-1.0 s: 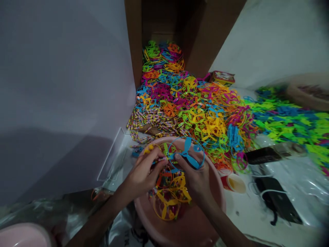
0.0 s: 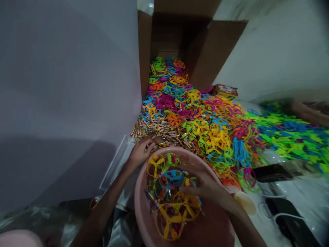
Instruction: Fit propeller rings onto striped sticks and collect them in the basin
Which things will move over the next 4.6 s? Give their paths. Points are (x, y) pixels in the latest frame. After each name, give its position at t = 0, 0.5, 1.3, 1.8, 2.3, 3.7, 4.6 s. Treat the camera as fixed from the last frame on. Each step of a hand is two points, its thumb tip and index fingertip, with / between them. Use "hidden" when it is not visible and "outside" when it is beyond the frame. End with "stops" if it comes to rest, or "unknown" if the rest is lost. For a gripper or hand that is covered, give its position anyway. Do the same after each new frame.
blue propeller ring: (172, 179) (170, 189) stops
yellow propeller ring: hidden hidden (177, 138) (188, 149) (191, 165) (189, 178) (191, 175)
striped stick: hidden hidden (149, 141) (159, 146) (158, 156) (160, 174) (157, 169)
left hand: (154, 145)/(155, 147) (155, 148)/(155, 147) (152, 134)/(150, 141) (160, 144)/(153, 149) (165, 155)/(164, 158) (166, 177)/(163, 175) (165, 169)/(164, 172)
right hand: (180, 187)/(176, 168) (168, 145)/(174, 143) (178, 139)/(178, 139) (180, 149)/(180, 149) (179, 160)/(175, 154) (175, 175)/(174, 174) (177, 173)/(179, 172)

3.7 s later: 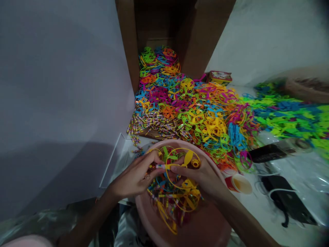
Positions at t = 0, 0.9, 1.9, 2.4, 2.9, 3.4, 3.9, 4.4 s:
yellow propeller ring: (183, 168) (185, 165) (170, 162) (167, 156) stops
striped stick: (157, 167) (153, 163) (151, 157) hidden hidden hidden hidden hidden
green propeller ring: hidden hidden hidden (183, 122) (184, 132) (176, 158) (182, 160) (183, 164)
striped stick: hidden hidden hidden (135, 159) (145, 153) (153, 157) (153, 161) (152, 164)
left hand: (163, 170)/(160, 167) (160, 162)/(160, 165) (155, 156)/(156, 152) (143, 151)/(146, 158) (157, 149)/(154, 153) (156, 149)/(156, 158) (161, 160)/(161, 162) (160, 164)/(160, 166)
right hand: (172, 166)/(171, 166) (173, 165)/(175, 163) (178, 165)/(175, 151) (185, 128)/(184, 130) (187, 128)/(191, 123) (168, 158)/(169, 152) (172, 160)/(181, 168) (172, 165)/(178, 171)

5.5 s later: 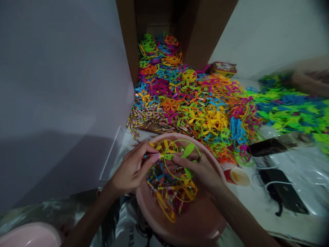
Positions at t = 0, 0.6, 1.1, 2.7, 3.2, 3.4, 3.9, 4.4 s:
green propeller ring: (182, 159) (179, 163) (179, 164) (173, 151) stops
striped stick: (151, 156) (155, 160) (157, 162) hidden hidden hidden hidden hidden
yellow propeller ring: hidden hidden hidden (206, 103) (190, 118) (189, 130) (189, 142) (191, 147)
striped stick: hidden hidden hidden hidden (151, 126) (155, 146) (164, 151) (161, 154)
left hand: (156, 156)/(158, 155) (158, 161)/(159, 163) (160, 163)/(161, 166) (153, 132)/(156, 133) (151, 126)/(152, 125) (154, 129)/(157, 142) (162, 152)/(164, 146) (162, 154)/(168, 154)
right hand: (173, 158)/(170, 156) (170, 162)/(168, 162) (170, 162)/(168, 162) (208, 100)/(201, 108) (192, 117)/(191, 118) (186, 129)/(185, 131) (184, 140)/(178, 136) (181, 147)/(177, 147)

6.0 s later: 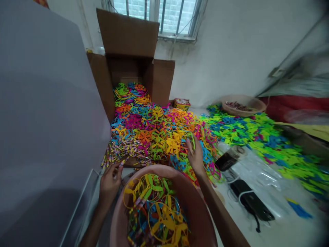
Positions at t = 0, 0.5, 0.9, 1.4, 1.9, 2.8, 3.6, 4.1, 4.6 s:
green propeller ring: (192, 143) (162, 169) (159, 173) (165, 177) (165, 179) (169, 184) (147, 187) stops
striped stick: (119, 165) (137, 179) (150, 200) (153, 204) (154, 206) (155, 203) (137, 207) stops
left hand: (122, 166)/(121, 165) (139, 181)/(143, 177) (150, 201)/(152, 202) (152, 206)/(156, 210) (154, 209)/(155, 205) (154, 205)/(157, 206) (112, 190)/(116, 185) (116, 181)/(118, 178) (119, 172)/(114, 175)
right hand: (186, 140)/(187, 133) (160, 164)/(157, 165) (154, 172)/(152, 166) (161, 174)/(156, 170) (162, 176)/(155, 172) (162, 182)/(156, 179) (176, 171)/(175, 162) (177, 162)/(174, 159) (180, 152)/(176, 154)

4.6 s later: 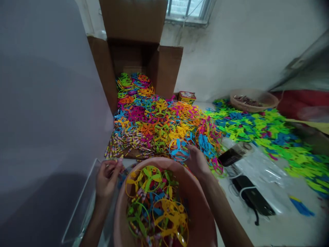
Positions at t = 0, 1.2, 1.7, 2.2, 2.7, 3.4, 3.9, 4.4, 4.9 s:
blue propeller ring: (180, 150) (168, 177) (169, 177) (170, 177) (157, 200) (157, 200) (157, 200) hidden hidden
striped stick: (116, 163) (143, 190) (144, 188) (146, 187) (139, 210) hidden hidden hidden hidden
blue propeller ring: (116, 184) (116, 184) (116, 184) (116, 184) (116, 184) (118, 155) (148, 162) (157, 188) (160, 205)
striped stick: hidden hidden hidden hidden hidden (117, 158) (128, 157) (132, 173) (140, 189)
left hand: (122, 163)/(117, 165) (147, 189)/(151, 188) (148, 187)/(152, 188) (146, 189)/(150, 190) (125, 180)/(127, 166) (125, 153)/(123, 152) (134, 161)/(134, 150) (137, 169)/(141, 167) (148, 187)/(149, 188)
right hand: (184, 145)/(179, 148) (157, 182)/(159, 182) (159, 180)/(160, 179) (162, 180)/(164, 178) (168, 179)/(168, 170) (154, 164)/(153, 159) (153, 158)/(150, 160) (153, 176)/(153, 174) (151, 197)/(153, 204)

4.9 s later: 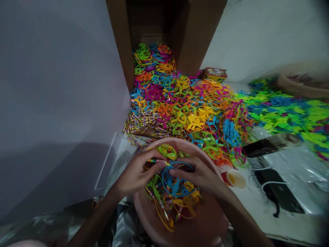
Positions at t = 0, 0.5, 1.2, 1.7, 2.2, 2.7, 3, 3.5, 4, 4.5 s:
blue propeller ring: (179, 178) (181, 185) (184, 200) (177, 193) (177, 193) (177, 193) (177, 193) (177, 193) hidden hidden
striped stick: (157, 162) (158, 170) (158, 181) hidden hidden hidden hidden hidden hidden hidden
blue propeller ring: hidden hidden hidden hidden (205, 127) (178, 143) (180, 157) (183, 163) (183, 171) (183, 175)
striped stick: hidden hidden hidden hidden (131, 135) (156, 140) (156, 149) (156, 150) (157, 157) (159, 164)
left hand: (166, 161)/(166, 162) (164, 173)/(167, 171) (166, 189)/(167, 184) (146, 148)/(148, 144) (136, 134)/(135, 134) (162, 140)/(161, 138) (164, 148)/(164, 147) (166, 152)/(165, 151) (165, 159)/(163, 159) (166, 167)/(165, 164)
right hand: (169, 171)/(169, 176) (168, 178)/(170, 187) (167, 195)/(169, 199) (195, 136)/(200, 139) (210, 121)/(206, 126) (178, 145)/(176, 141) (176, 152)/(179, 158) (173, 157)/(175, 163) (173, 163)/(176, 170) (171, 166)/(174, 174)

